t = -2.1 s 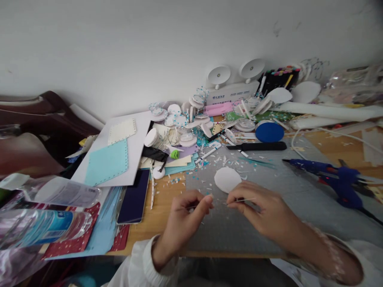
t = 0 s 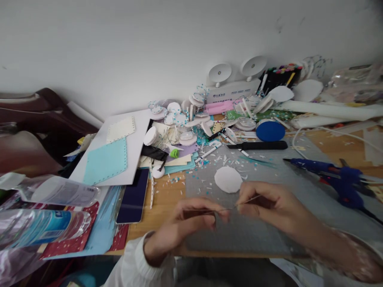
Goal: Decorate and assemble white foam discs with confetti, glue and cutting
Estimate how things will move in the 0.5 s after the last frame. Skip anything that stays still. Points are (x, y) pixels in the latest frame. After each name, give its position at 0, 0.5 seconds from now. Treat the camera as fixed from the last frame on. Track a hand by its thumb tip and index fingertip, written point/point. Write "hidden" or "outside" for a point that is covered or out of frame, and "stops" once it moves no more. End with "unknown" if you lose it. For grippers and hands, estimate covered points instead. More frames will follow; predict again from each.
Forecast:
thin metal wire: (230, 208) (223, 207)
left hand: (219, 217)/(229, 217) (215, 203)/(213, 216)
right hand: (234, 206)/(245, 215) (235, 206)/(233, 213)

